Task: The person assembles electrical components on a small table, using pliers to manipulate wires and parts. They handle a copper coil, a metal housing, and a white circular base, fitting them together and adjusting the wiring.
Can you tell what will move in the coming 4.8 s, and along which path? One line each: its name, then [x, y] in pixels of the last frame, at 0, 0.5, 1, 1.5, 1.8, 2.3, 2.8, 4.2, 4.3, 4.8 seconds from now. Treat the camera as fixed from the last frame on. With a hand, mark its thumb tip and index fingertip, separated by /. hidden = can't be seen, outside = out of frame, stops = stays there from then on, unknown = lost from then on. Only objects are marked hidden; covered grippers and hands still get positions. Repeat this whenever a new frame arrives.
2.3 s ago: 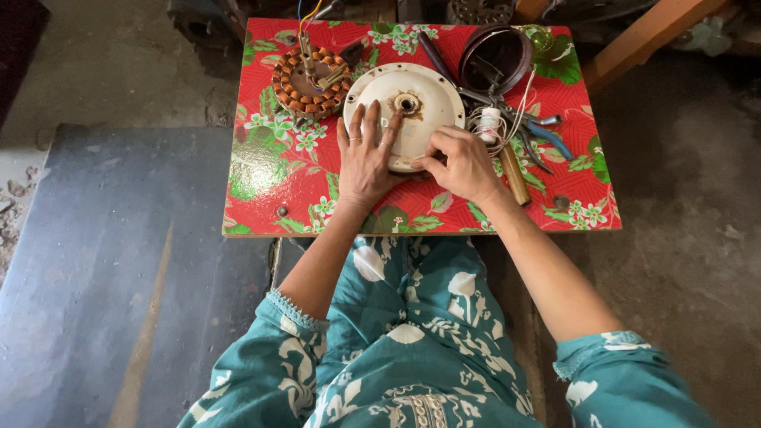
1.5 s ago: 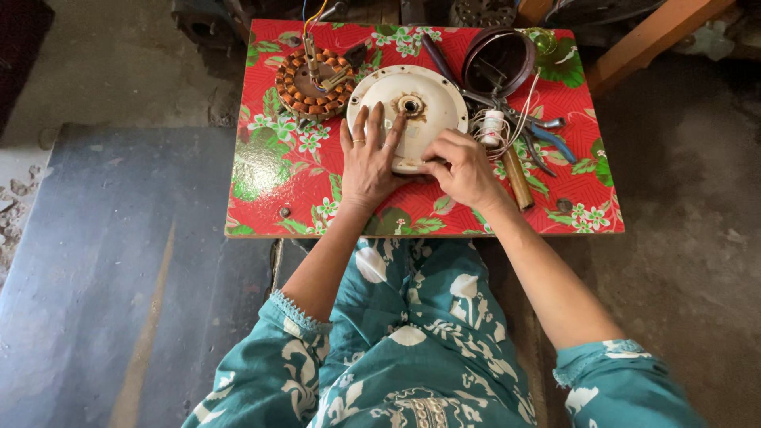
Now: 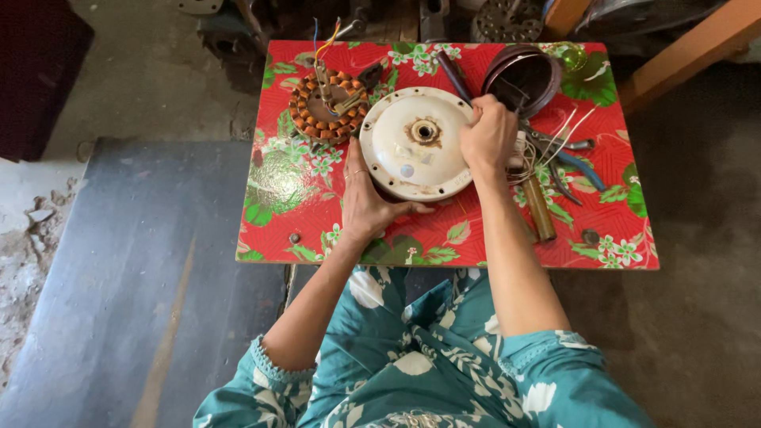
left hand: [426, 210]/[348, 140] [430, 213]/[350, 139] [430, 219]/[349, 138] [427, 209]/[344, 138] [419, 199]/[340, 138] [432, 214]/[353, 141] [431, 213]/[356, 140] stops
right hand: [474, 108]/[472, 102] [472, 98]/[468, 92] [476, 92]/[478, 86] [463, 86]/[470, 80] [457, 72]/[461, 69] [474, 97]/[471, 95] [479, 93]/[475, 86] [483, 100]/[479, 92] stops

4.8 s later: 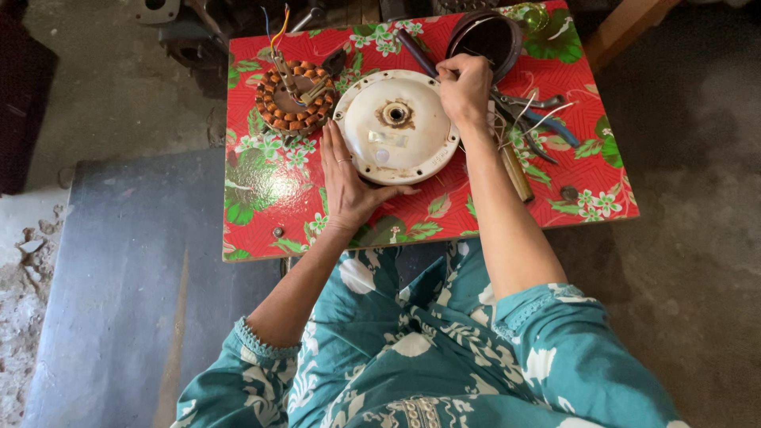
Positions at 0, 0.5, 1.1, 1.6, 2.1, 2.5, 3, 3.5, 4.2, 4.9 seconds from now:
white round fan motor housing: [396, 127] [395, 128] [395, 127] [393, 129] [392, 126] [395, 127] [395, 123] [386, 125] [389, 118] [382, 116]
left hand: [412, 191]/[327, 123] [409, 193]/[325, 121] [407, 193]/[327, 117] [407, 187]/[325, 116] [408, 188]/[324, 115] [400, 194]/[333, 108] [397, 192]/[336, 104] [391, 187]/[333, 106] stops
right hand: [444, 70]/[438, 62] [448, 71]/[442, 62] [446, 72]/[442, 65] [444, 75]/[446, 73] [446, 78]/[448, 76] [456, 89]/[458, 86] [453, 93]/[456, 87] [388, 166]/[390, 160] [400, 174]/[392, 170] [399, 171]/[397, 153]

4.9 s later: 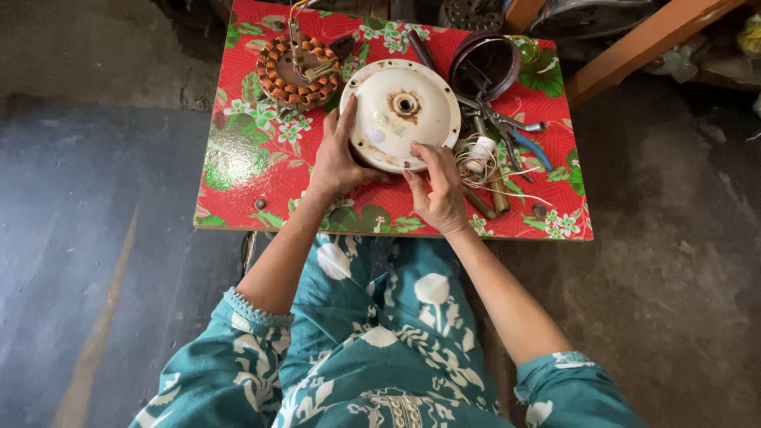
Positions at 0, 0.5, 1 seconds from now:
right hand: [408, 171]/[411, 154] [394, 165]/[413, 164] [434, 139]/[435, 142]

